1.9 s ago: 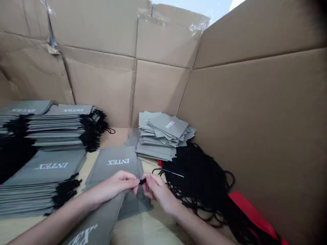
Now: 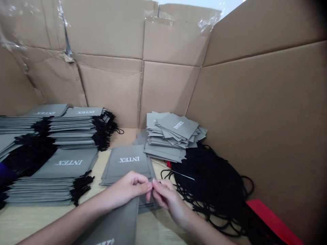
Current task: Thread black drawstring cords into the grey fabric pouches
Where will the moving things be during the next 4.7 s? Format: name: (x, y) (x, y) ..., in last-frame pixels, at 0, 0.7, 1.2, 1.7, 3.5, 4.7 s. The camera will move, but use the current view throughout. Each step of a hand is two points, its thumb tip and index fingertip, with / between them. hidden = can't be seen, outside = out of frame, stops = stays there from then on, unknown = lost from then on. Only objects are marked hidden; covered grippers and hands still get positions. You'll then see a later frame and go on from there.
grey INTEX pouch with drawstring: (115, 225) (81, 147) (53, 128) (25, 189) (57, 168) (57, 168)
grey INTEX pouch: (128, 162) (128, 162) (128, 162) (128, 162) (130, 158) (115, 162)
long metal threading needle: (178, 174) (180, 174) (182, 174) (182, 173) (181, 172) (146, 142)
left hand: (155, 184)/(149, 202) (49, 140)/(56, 136) (23, 138)/(6, 122) (69, 141)/(69, 138) (123, 183)/(127, 189) (144, 178)/(147, 177)
right hand: (153, 177)/(157, 201) (157, 168)/(154, 177) (151, 175)/(149, 187) (142, 190)/(142, 205) (164, 182)/(165, 182) (160, 156)/(160, 157)

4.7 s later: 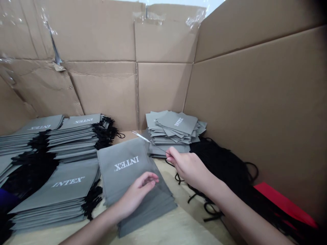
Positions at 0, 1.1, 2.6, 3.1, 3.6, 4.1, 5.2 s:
long metal threading needle: (152, 144) (132, 159) (152, 165) (153, 168) (152, 168) (152, 170) (153, 172)
left hand: (156, 181)/(159, 179) (148, 173)/(149, 174) (136, 164)/(136, 164) (134, 164)/(128, 174) (135, 164)/(137, 168) (135, 165)/(137, 167) (135, 166)/(136, 173)
right hand: (169, 156)/(168, 157) (145, 170)/(143, 170) (163, 170)/(158, 172) (164, 172)/(157, 174) (164, 173)/(158, 175) (164, 174)/(156, 176) (164, 176)/(156, 176)

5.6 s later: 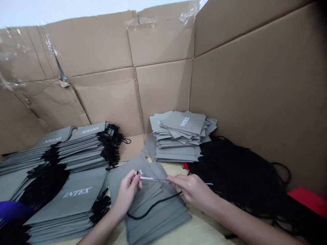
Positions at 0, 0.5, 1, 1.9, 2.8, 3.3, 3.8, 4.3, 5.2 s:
black drawstring cord: (152, 206) (153, 206) (154, 207) (153, 210) (154, 210) (149, 213) (159, 221) (170, 240) (167, 204)
long metal threading needle: (166, 180) (167, 181) (168, 182) (173, 187) (173, 184) (177, 199) (170, 220) (172, 217) (175, 211)
left hand: (140, 174)/(140, 184) (141, 175)/(141, 184) (142, 177)/(143, 185) (147, 180)/(146, 187) (149, 182)/(145, 193) (150, 179)/(150, 189) (164, 190)/(164, 201) (164, 187)/(165, 201) (163, 220)/(169, 223)
right hand: (183, 186)/(165, 181) (179, 182)/(165, 181) (179, 182)/(167, 184) (169, 186)/(175, 189) (171, 185)/(180, 187) (172, 199)/(158, 194) (160, 234)/(153, 206) (169, 235)/(162, 233) (171, 200)/(171, 202)

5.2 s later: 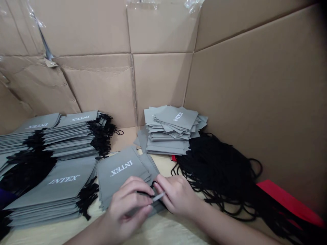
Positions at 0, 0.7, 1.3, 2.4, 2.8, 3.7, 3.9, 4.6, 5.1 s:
grey INTEX pouch: (123, 172) (123, 172) (123, 172) (123, 172) (123, 171) (122, 171) (122, 171) (125, 173) (130, 172)
black drawstring cord: (152, 191) (143, 215) (160, 222) (154, 210) (162, 207) (165, 218) stops
long metal threading needle: (159, 197) hidden hidden hidden hidden (179, 188) (180, 189) (181, 187) (179, 188)
left hand: (147, 204)/(152, 206) (139, 169)/(142, 171) (144, 183)/(145, 192) (151, 182)/(154, 178) (144, 182)/(140, 167) (139, 183)/(146, 177) (143, 186)/(147, 180) (138, 181)/(142, 193) (140, 186)/(145, 188)
right hand: (157, 187)/(157, 189) (150, 200)/(138, 192) (155, 180)/(145, 178) (160, 174)/(156, 175) (161, 168)/(158, 168) (153, 181)/(149, 178) (153, 181)/(148, 178) (154, 186)/(147, 180) (155, 186)/(147, 180)

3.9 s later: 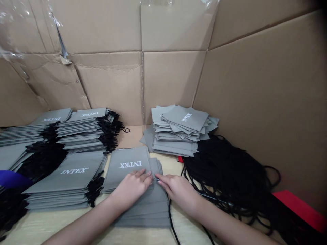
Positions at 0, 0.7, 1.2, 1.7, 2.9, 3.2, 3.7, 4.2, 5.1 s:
grey INTEX pouch: (129, 168) (132, 170) (138, 170) (139, 170) (138, 171) (136, 172) (134, 170) (136, 173) (137, 174)
black drawstring cord: (171, 219) (171, 221) (172, 220) (161, 218) (162, 217) (162, 218) (159, 215) (161, 217) (163, 221)
long metal threading needle: (186, 191) (189, 189) (186, 190) (187, 190) (205, 195) (207, 195) (201, 191) (204, 193) (198, 191)
left hand: (148, 185)/(153, 179) (144, 179)/(148, 191) (147, 184)/(152, 186) (148, 185)/(151, 186) (152, 187)/(158, 184) (153, 187)/(156, 185) (149, 186)/(155, 182) (153, 187)/(155, 187) (153, 188)/(155, 184)
right hand: (159, 181)/(154, 177) (160, 186)/(153, 179) (162, 186)/(154, 179) (162, 187)/(154, 180) (161, 187)/(155, 175) (162, 188)/(153, 175) (163, 185)/(164, 189) (162, 186)/(165, 193) (158, 189)/(161, 190)

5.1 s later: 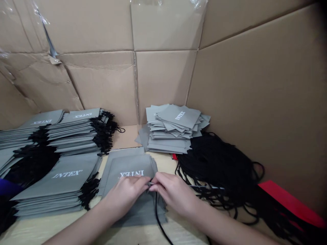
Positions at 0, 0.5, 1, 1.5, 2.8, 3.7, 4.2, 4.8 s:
grey INTEX pouch: (131, 174) (133, 168) (127, 165) (121, 162) (136, 162) (134, 164) (134, 164) (137, 161)
black drawstring cord: (157, 218) (157, 214) (156, 207) (158, 195) (173, 191) (168, 191) (170, 192) (172, 190)
long metal threading needle: (190, 186) (191, 186) (175, 177) (150, 172) hidden (116, 150) stops
left hand: (147, 186)/(150, 183) (147, 184)/(148, 182) (142, 179)/(141, 179) (138, 175)/(133, 178) (120, 156)/(118, 157) (118, 150)/(115, 149) (112, 152)/(108, 153) (111, 151)/(112, 147)
right hand: (152, 187)/(155, 188) (157, 182)/(155, 187) (162, 180)/(162, 185) (163, 173)/(161, 177) (163, 165)/(167, 170) (160, 165)/(167, 169) (160, 164)/(167, 168) (161, 163)/(167, 166)

